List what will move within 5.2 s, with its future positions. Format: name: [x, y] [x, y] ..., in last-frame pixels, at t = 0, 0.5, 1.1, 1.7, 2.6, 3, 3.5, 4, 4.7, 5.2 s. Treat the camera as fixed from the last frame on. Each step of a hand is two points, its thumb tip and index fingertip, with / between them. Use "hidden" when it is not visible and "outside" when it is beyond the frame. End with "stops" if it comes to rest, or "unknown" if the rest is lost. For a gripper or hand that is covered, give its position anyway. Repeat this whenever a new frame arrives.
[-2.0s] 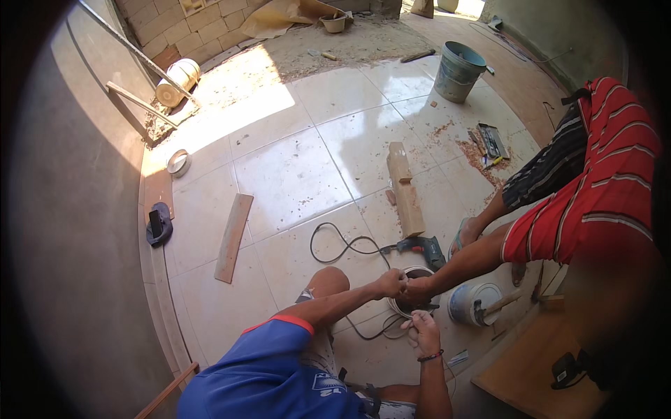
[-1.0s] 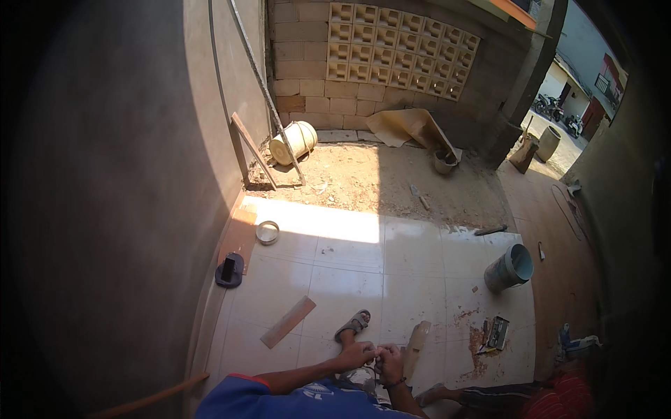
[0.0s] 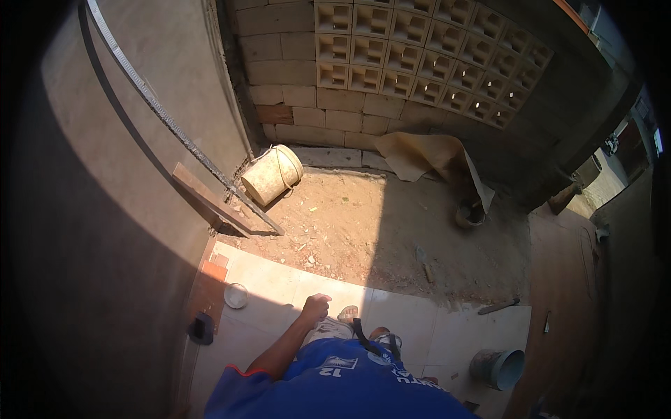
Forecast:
large tan paper sheet: [435, 157] [435, 157] [435, 157] [435, 157] [435, 157] [417, 163] [418, 160] [414, 160] [420, 165] [425, 162]
left hand: [327, 299]/[331, 301] [368, 196]/[373, 198] [358, 146]/[361, 149] [367, 133]/[367, 135] [373, 155]/[374, 156] [375, 148]/[373, 147] [380, 152]/[379, 153] [377, 153]/[376, 154] [382, 146]/[380, 147] [384, 142]/[384, 142]
right hand: [416, 378]/[418, 374] [438, 278]/[438, 281] [454, 210]/[451, 215] [453, 172]/[451, 182] [385, 181]/[386, 184] [385, 187]/[385, 188] [384, 186]/[384, 188] [381, 188]/[383, 190] [408, 175]/[406, 176] [441, 147]/[447, 145]

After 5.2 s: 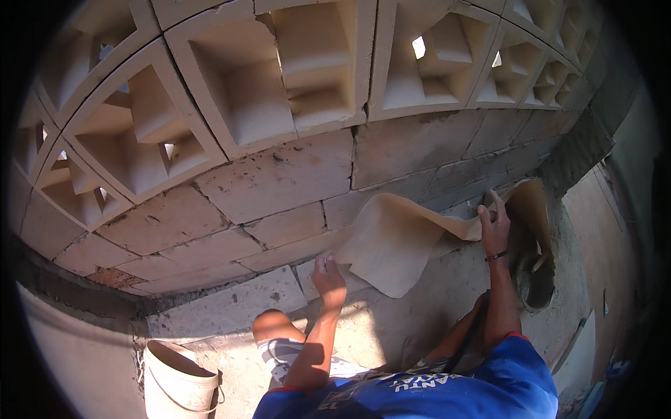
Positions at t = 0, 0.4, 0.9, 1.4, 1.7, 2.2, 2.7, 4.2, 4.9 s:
large tan paper sheet: [432, 230] [417, 237] [392, 150] [239, 76] [243, 62] [260, 79] [266, 85] [129, 224] [99, 244]
left hand: [331, 258]/[332, 252] [333, 252]/[330, 245] [52, 143]/[61, 142] unknown
right hand: [483, 212]/[491, 198] [499, 234]/[505, 219] [561, 81]/[561, 83] unknown

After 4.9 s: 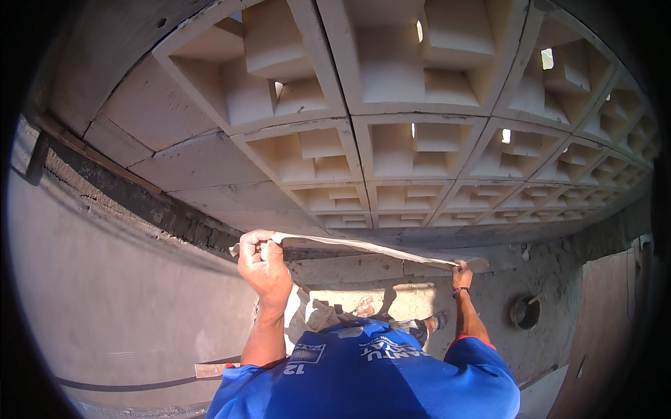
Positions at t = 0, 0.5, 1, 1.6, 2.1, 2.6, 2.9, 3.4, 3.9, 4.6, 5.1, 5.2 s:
large tan paper sheet: [367, 248] [395, 241] [417, 211] [419, 207] [420, 202] [425, 198] [425, 200] [417, 202] [426, 199] stops
left hand: [275, 235]/[271, 233] [263, 191]/[263, 192] [281, 183]/[278, 183] [280, 165]/[279, 163] [259, 151]/[259, 148] [257, 156]/[257, 155] [263, 155]/[263, 154] [262, 159]/[262, 159] [265, 155]/[265, 154] [273, 154]/[258, 151] [275, 160]/[265, 162] [275, 161]/[264, 162]
right hand: [452, 266]/[454, 260] [512, 224]/[516, 227] [539, 179]/[547, 184] [550, 175]/[557, 177] [560, 166]/[563, 163] [556, 159]/[563, 158] [556, 163]/[561, 161] [550, 164]/[556, 166] [551, 155]/[558, 155] [551, 151]/[558, 145] [549, 158]/[555, 153] [549, 157]/[554, 153]

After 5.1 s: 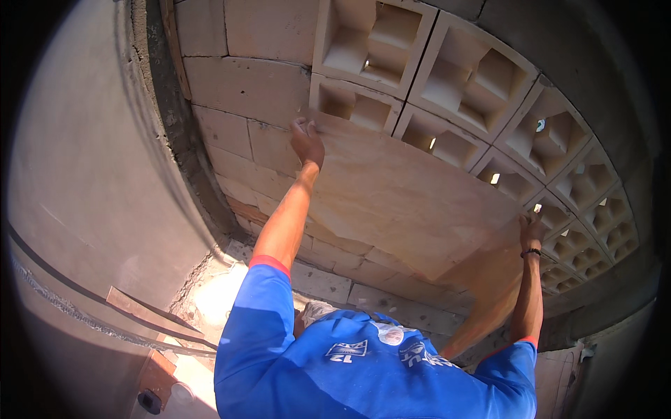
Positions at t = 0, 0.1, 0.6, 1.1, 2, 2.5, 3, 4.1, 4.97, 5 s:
large tan paper sheet: [414, 204] [414, 203] [431, 211] [443, 215] [426, 210] [437, 211] [433, 207] [349, 171] stops
left hand: [313, 122]/[302, 120] [313, 122]/[302, 119] [343, 136]/[303, 123] [341, 133]/[314, 122] [387, 156]/[374, 151] [398, 163]/[375, 151] [401, 164]/[379, 153] [408, 164]/[386, 153] [397, 162]/[388, 157] [398, 161]/[388, 157]
right hand: [521, 217]/[526, 215] [520, 216]/[525, 215] [519, 221]/[524, 222] [517, 219]/[523, 223] [519, 219]/[526, 223] [521, 219]/[526, 220] [523, 224]/[527, 220] [398, 156]/[390, 159] stops

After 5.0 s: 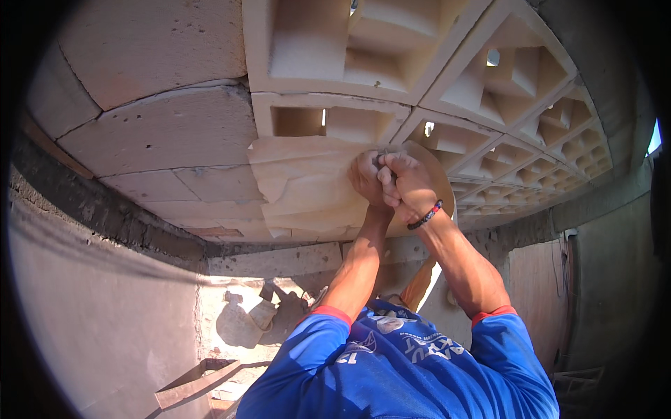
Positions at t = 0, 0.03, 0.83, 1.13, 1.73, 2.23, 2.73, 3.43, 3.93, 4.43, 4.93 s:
large tan paper sheet: [330, 189] [331, 189] [330, 184] [332, 185] [331, 181] [331, 183] [330, 184] [327, 185] [404, 193] [393, 205] [408, 209]
left hand: [390, 160]/[376, 157] [390, 160]/[376, 157] [393, 161]/[370, 156] [398, 159]/[372, 158] [398, 166]/[369, 160] [393, 161]/[371, 161] [394, 160]/[369, 160] [386, 162]/[365, 155] [388, 157]/[357, 154] [380, 159]/[352, 155] [362, 158]/[337, 155]
right hand: [388, 158]/[382, 164] [388, 158]/[383, 164] [392, 154]/[385, 163] [391, 163]/[388, 173] [390, 161]/[386, 170] [390, 160]/[386, 169] [389, 158]/[385, 165] [385, 156]/[380, 163] [435, 242]/[449, 226] [414, 304]/[427, 297] [472, 296]/[477, 291]

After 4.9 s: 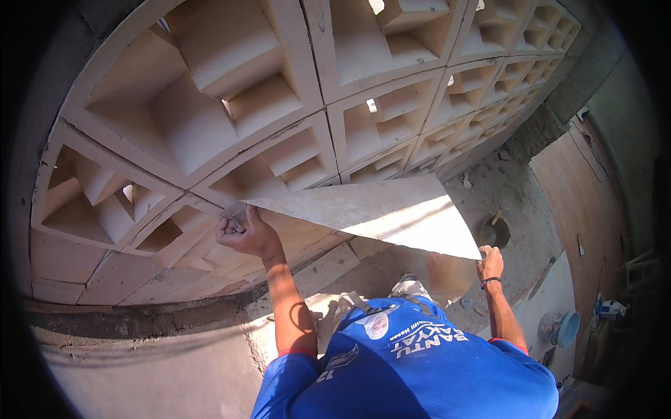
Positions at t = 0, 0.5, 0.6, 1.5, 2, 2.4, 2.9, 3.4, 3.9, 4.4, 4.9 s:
large tan paper sheet: [341, 215] [358, 201] [367, 195] [451, 142] [502, 128] [510, 117] [505, 114] [501, 116] [449, 139] [496, 112] [506, 107]
left hand: [253, 204]/[228, 217] [252, 201]/[225, 217] [251, 200]/[224, 217] [458, 133]/[452, 122] [495, 89]/[489, 85] [492, 88]/[487, 88] [489, 87]/[485, 87] [527, 109]/[530, 97] [527, 95]/[532, 81] [518, 102]/[526, 84] [517, 101]/[526, 83]
right hand: [480, 257]/[484, 248] [519, 153]/[522, 153] [520, 139]/[524, 138] [510, 89]/[510, 88] [500, 90]/[497, 88] [556, 105]/[561, 99] [532, 93]/[535, 97] [527, 86]/[529, 92] [526, 86]/[528, 92] [531, 86]/[533, 92] [540, 91]/[538, 85]

